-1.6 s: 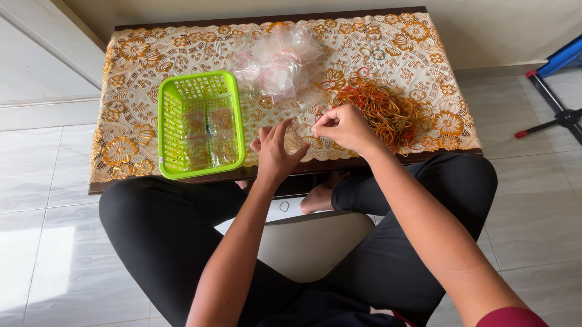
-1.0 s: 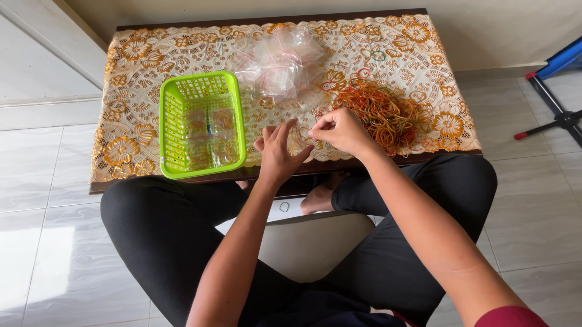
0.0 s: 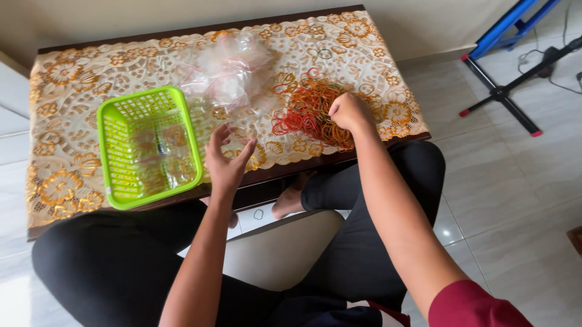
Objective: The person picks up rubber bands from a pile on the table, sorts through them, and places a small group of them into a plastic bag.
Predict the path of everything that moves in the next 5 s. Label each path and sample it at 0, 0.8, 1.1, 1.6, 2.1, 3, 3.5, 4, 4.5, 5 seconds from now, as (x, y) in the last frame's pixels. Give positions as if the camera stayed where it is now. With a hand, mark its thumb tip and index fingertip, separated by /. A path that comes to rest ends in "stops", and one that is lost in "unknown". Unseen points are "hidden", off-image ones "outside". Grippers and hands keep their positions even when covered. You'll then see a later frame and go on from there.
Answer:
small clear zip bag: (238, 142) (240, 142) (249, 146) stops
thin yellow rubber band: (332, 120) (331, 113) (307, 111) (267, 138) (258, 144) hidden hidden hidden hidden hidden
thin yellow rubber band: hidden hidden hidden hidden hidden (326, 133) (310, 118) (269, 120) (259, 125) (254, 132)
left hand: (256, 139)/(227, 123) (259, 143)/(231, 125) (268, 152)/(241, 128) (270, 156)/(252, 133) (271, 156)/(251, 130) (269, 154)/(246, 131) stops
right hand: (332, 116)/(328, 115) (332, 108)/(330, 105) (313, 111)/(309, 105) (273, 133)/(271, 131) (265, 139)/(263, 137) (328, 131)/(324, 128) (315, 116)/(312, 112) (274, 120)/(275, 115) (265, 126)/(266, 121) (260, 131)/(260, 126)

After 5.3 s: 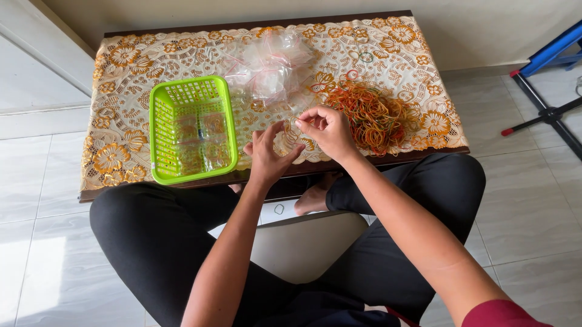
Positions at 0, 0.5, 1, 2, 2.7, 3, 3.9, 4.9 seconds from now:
thin yellow rubber band: hidden hidden hidden (368, 124) (311, 124) (304, 126) (298, 127) (296, 133)
right hand: (298, 125)/(300, 121) (295, 129)/(296, 125) (319, 124)/(318, 124) (372, 121)/(369, 118) (316, 123)/(316, 120) (309, 125)/(310, 122) (302, 128)/(305, 124) (303, 129)/(302, 127)

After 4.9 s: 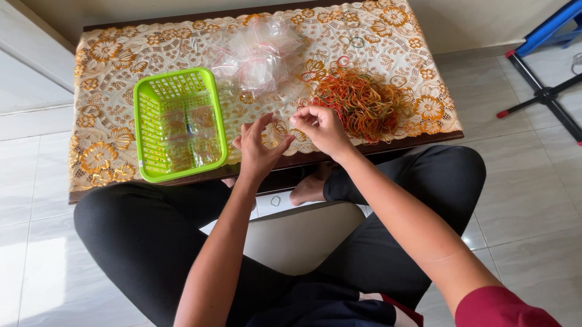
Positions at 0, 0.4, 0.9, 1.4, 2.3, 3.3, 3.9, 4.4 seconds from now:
small clear zip bag: (278, 131) (276, 131) (277, 130) (277, 131) (281, 134) (284, 137) (290, 146) (292, 146)
thin yellow rubber band: hidden hidden (372, 123) (359, 106) (292, 126) (289, 132) hidden hidden
left hand: (294, 138)/(272, 114) (293, 137)/(271, 114) (292, 137)/(270, 115) (293, 137)/(272, 114) (297, 144)/(279, 118) (300, 146)/(284, 119) (294, 125)/(299, 129) (298, 126)/(300, 130)
right hand: (291, 120)/(291, 118) (353, 119)/(353, 114) (372, 120)/(371, 116) (362, 103)/(360, 97) (297, 125)/(296, 120) (291, 129)/(290, 127) (294, 139)/(294, 135) (292, 138)/(293, 132)

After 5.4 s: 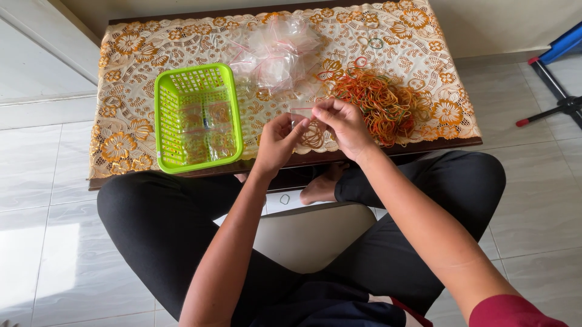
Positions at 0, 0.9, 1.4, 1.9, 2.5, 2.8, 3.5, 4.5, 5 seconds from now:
left hand: (311, 120)/(309, 124) (307, 115)/(305, 112) (306, 118)/(306, 119) (307, 120)/(305, 122) (300, 119)/(299, 118) (304, 122)/(303, 122) (287, 113)/(287, 114) (305, 123)/(302, 123) (287, 115)/(291, 117)
right hand: (315, 111)/(314, 108) (314, 111)/(314, 112) (306, 120)/(305, 116) (306, 122)/(304, 118) (312, 118)/(312, 116) (305, 126)/(306, 121) (319, 111)/(319, 111) (306, 126)/(306, 122) (313, 118)/(313, 119)

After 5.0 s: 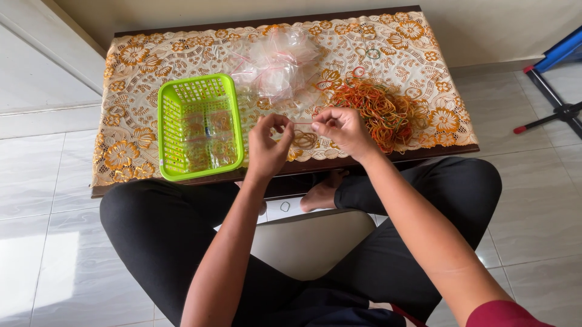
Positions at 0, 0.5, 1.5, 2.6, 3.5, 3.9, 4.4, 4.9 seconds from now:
small clear zip bag: (304, 136) (277, 128) (270, 124) (261, 126) (250, 122) (242, 120) (236, 118) (251, 130)
left hand: (288, 124)/(291, 126) (261, 117)/(262, 118) (258, 112)/(266, 123) (252, 109)/(263, 109) (235, 106)/(255, 111) (222, 109)/(242, 111) (215, 108)/(231, 105) (234, 116)/(247, 114)
right hand: (313, 127)/(314, 128) (347, 103)/(346, 104) (274, 111)/(271, 116) (260, 108)/(256, 115) (248, 99)/(240, 106) (252, 100)/(244, 111) (242, 121)/(250, 135) (256, 114)/(255, 118)

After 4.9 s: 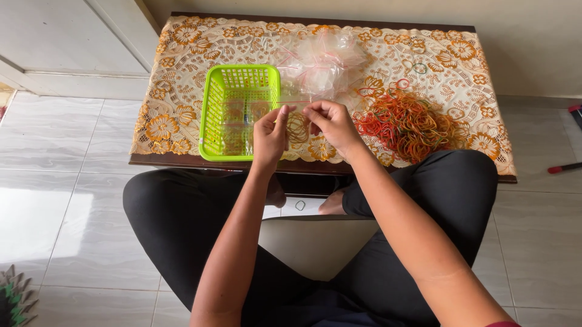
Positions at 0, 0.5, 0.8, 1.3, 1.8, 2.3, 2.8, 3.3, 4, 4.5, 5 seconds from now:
small clear zip bag: (296, 124) (313, 129) (319, 134) (307, 127) (238, 102) (242, 107) (243, 103) (238, 101) (256, 102) (235, 104) (235, 104)
left hand: (285, 108)/(295, 108) (306, 131)/(309, 134) (308, 139)/(310, 142) (286, 134)/(290, 138) (220, 116)/(219, 118) (237, 123)/(236, 115) (251, 129)/(235, 107) (251, 126)/(235, 103) (251, 112)/(248, 97) (317, 96)/(313, 89) (330, 89)/(328, 86)
right hand: (304, 109)/(302, 113) (320, 113)/(318, 109) (325, 112)/(324, 112) (317, 106)/(317, 107) (242, 76)/(244, 79) (244, 88)/(249, 84) (246, 105)/(234, 99) (239, 106)/(232, 99) (255, 95)/(251, 86) (337, 80)/(341, 73) (340, 74)/(342, 74)

